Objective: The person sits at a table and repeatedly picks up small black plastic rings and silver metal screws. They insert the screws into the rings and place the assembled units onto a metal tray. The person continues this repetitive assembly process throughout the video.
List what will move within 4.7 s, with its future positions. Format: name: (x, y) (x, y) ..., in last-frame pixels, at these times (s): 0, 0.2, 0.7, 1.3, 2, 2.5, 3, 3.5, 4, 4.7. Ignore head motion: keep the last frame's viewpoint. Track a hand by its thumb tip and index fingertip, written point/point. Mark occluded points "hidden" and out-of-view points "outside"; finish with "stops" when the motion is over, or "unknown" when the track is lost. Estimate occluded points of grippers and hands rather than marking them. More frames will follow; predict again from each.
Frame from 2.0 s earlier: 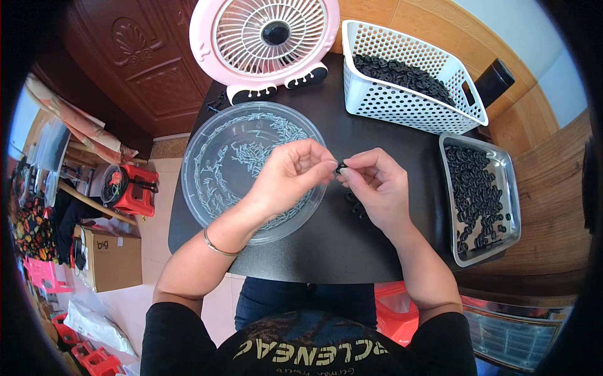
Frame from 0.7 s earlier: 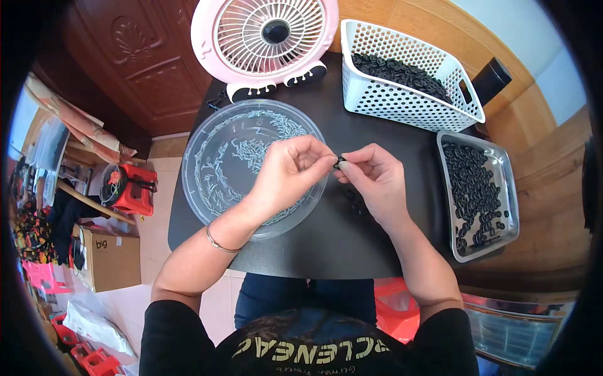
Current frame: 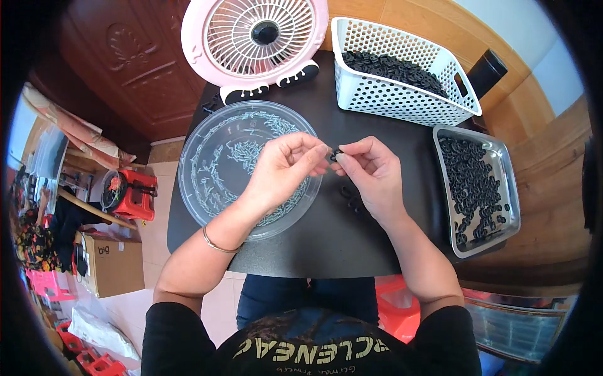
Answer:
black plastic ring: (335, 155) (336, 156) (332, 158) (341, 169) (330, 164) (357, 141) (374, 132) (371, 133) (370, 137) (374, 131)
small silver screws: (330, 155) (330, 156) (328, 159) (341, 168) (330, 163) hidden hidden hidden hidden hidden
left hand: (323, 149)/(328, 154) (324, 150)/(327, 157) (325, 156)/(324, 158) (339, 178)/(341, 165) (331, 173)/(321, 172) (246, 89)/(226, 72) (198, 53)/(194, 45) (257, 170)/(256, 163) (250, 175)/(249, 171) (301, 170)/(304, 157)
right hand: (343, 157)/(344, 152) (342, 158)/(343, 153) (340, 160)/(340, 155) (346, 166)/(334, 146) (343, 162)/(340, 157) (364, 137)/(358, 141) (383, 128)/(376, 133) (381, 131)/(378, 135) (374, 139)/(369, 128) (382, 129)/(372, 121)

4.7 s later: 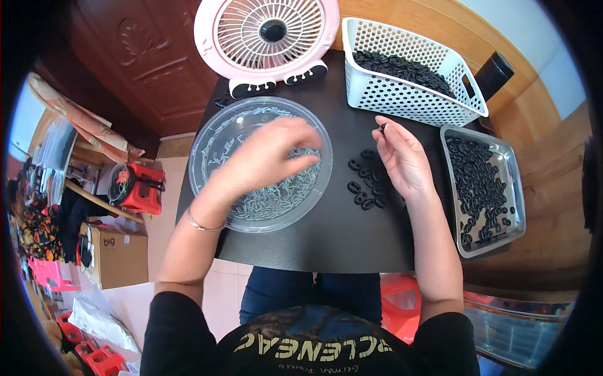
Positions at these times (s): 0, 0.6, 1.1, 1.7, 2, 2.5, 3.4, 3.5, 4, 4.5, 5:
black plastic ring: (383, 128) (386, 128) (362, 144) (358, 144) (357, 144) (357, 146) (355, 147) (355, 146) (353, 162) (354, 158) (403, 44)
black plastic ring: (355, 164) (363, 158) (347, 142) (348, 142) (349, 142) (350, 144) (351, 146) (351, 145) (352, 160) (353, 156) (403, 44)
small silver screws: hidden (383, 129) (358, 145) (353, 144) (353, 143) hidden hidden hidden hidden hidden hidden
left hand: (310, 164)/(314, 151) (358, 159)/(368, 148) (340, 147)/(348, 131) (344, 151)/(350, 131) (345, 151)/(351, 132) (346, 153)/(353, 134) (346, 151)/(355, 136) (345, 149)/(355, 133) (343, 154)/(345, 130) (344, 153)/(342, 134) (279, 150)/(280, 147)
right hand: (391, 126)/(380, 119) (393, 126)/(387, 120) (367, 148)/(364, 136) (365, 148)/(362, 136) (366, 148)/(364, 138) (365, 149)/(365, 141) (361, 153)/(363, 144) (359, 155)/(361, 140) (347, 176)/(345, 148) (348, 172)/(346, 148) (409, 45)/(430, 30)

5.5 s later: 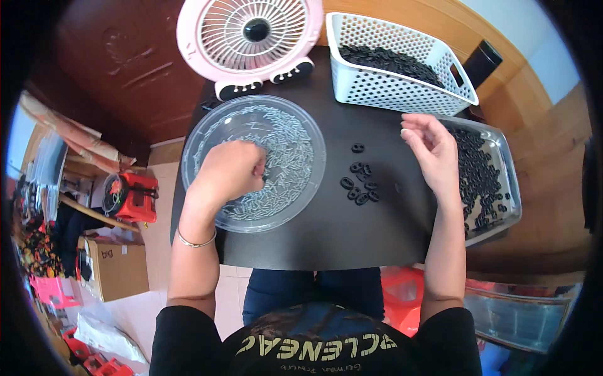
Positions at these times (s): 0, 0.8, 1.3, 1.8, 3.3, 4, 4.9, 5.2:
black plastic ring: hidden hidden (344, 146) (337, 149) (336, 145) (365, 129) (346, 142) (344, 144)
small silver screws: hidden (320, 151) (336, 152) (333, 152) (331, 146) (360, 129) (341, 144) (338, 147)
left hand: (251, 177)/(251, 171) (315, 156)/(320, 146) (329, 158)/(329, 137) (328, 156)/(325, 129) (327, 144)/(331, 156) (289, 165)/(292, 158) (295, 161)/(294, 158) (301, 164)/(299, 160)
right hand: (409, 131)/(408, 120) (386, 148)/(384, 144) (346, 147)/(346, 143) (341, 150)/(341, 148) (340, 147)/(339, 146) (370, 126)/(367, 120) (350, 144)/(343, 136) (349, 146)/(343, 138)

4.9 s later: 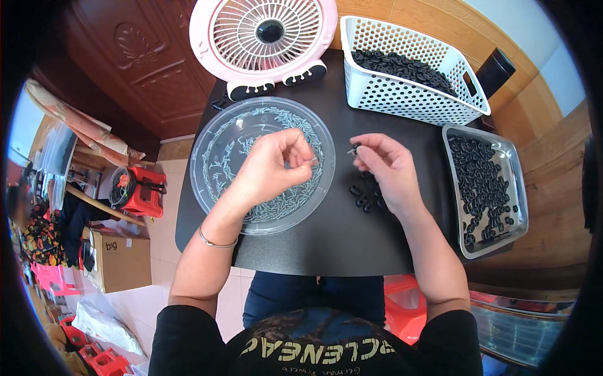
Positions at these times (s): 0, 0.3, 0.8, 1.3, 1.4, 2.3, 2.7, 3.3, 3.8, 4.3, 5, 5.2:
black plastic ring: (356, 149) (353, 151) (387, 129) (380, 135) (379, 135) (350, 153) (349, 156) stops
black plastic ring: (355, 190) (355, 190) (352, 180) (348, 170) (342, 164) (329, 149) (336, 153) (341, 157) stops
small silver screws: (351, 150) (348, 153) (382, 129) (374, 133) (374, 134) (342, 151) (343, 156) hidden hidden hidden hidden hidden
left hand: (304, 166)/(303, 162) (309, 168)/(308, 164) (346, 201)/(359, 192) (344, 174)/(353, 166) (337, 165)/(344, 158) (327, 156)/(331, 136) (331, 162)/(337, 142) (336, 166)/(342, 147) (337, 164)/(337, 148) (338, 167)/(338, 154) (338, 163)/(342, 147) (337, 166)/(342, 150)
right hand: (360, 151)/(353, 142) (359, 152)/(353, 145) (391, 129)/(386, 121) (383, 132)/(378, 117) (383, 133)/(377, 116) (355, 156)/(349, 145) (355, 158)/(351, 148) (354, 161)/(354, 151) (355, 161)/(355, 152) (354, 163)/(354, 156) stops

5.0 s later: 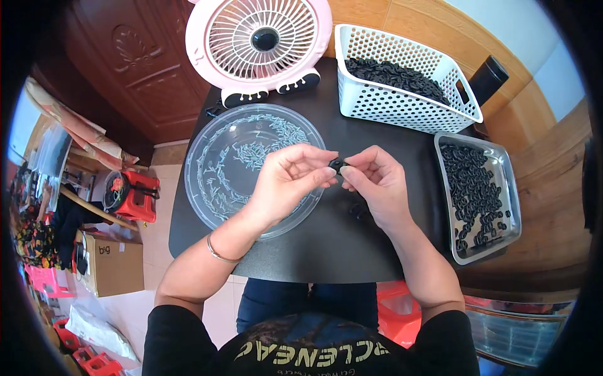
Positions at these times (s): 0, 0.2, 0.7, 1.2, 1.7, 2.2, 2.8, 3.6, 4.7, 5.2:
small silver screws: hidden hidden hidden hidden hidden hidden hidden (317, 167) (329, 172) (329, 174)
left hand: (331, 172)/(334, 156) (330, 174)/(335, 159) (326, 170)/(326, 156) (326, 173)/(325, 155) (257, 179)/(262, 174) (262, 175)/(268, 169) (270, 187)/(270, 181) (310, 170)/(315, 164) (322, 176)/(327, 152) (324, 176)/(328, 152)
right hand: (347, 170)/(350, 163) (347, 172)/(349, 165) (336, 188)/(333, 162) (337, 186)/(336, 164) (413, 83)/(421, 63) (404, 138)/(405, 126) (395, 167)/(399, 159) (379, 174)/(378, 164) (342, 179)/(335, 163) (342, 176)/(339, 166)

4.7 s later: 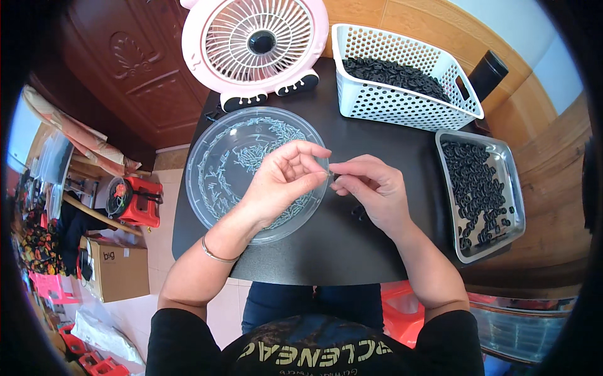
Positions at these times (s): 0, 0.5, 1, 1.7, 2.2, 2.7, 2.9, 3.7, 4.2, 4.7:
black plastic ring: (335, 176) (336, 176) (338, 170) (336, 172) (338, 174) (392, 130) (387, 136) (353, 159) (345, 171) (348, 169)
black plastic ring: (359, 184) (359, 184) (359, 184) (359, 184) (359, 184) (359, 184) (354, 179) (329, 151) (330, 161) (334, 163)
small silver screws: (329, 174) (329, 176) (333, 174) (330, 172) (335, 176) (386, 129) (379, 134) (349, 158) (340, 165) (342, 166)
left hand: (322, 178)/(327, 154) (324, 179)/(328, 154) (327, 172)/(327, 151) (326, 172)/(326, 177) (325, 177)/(324, 174) (349, 183)/(360, 165) (357, 188)/(368, 174) (323, 150)/(329, 144) (325, 162)/(326, 155) (328, 167)/(322, 160)
right hand: (342, 181)/(334, 165) (342, 178)/(339, 168) (346, 174)/(342, 166) (345, 173)/(343, 167) (345, 175)/(343, 170) (391, 133)/(389, 124) (385, 135)/(388, 128) (355, 163)/(355, 155) (350, 174)/(346, 161) (350, 172)/(351, 161)

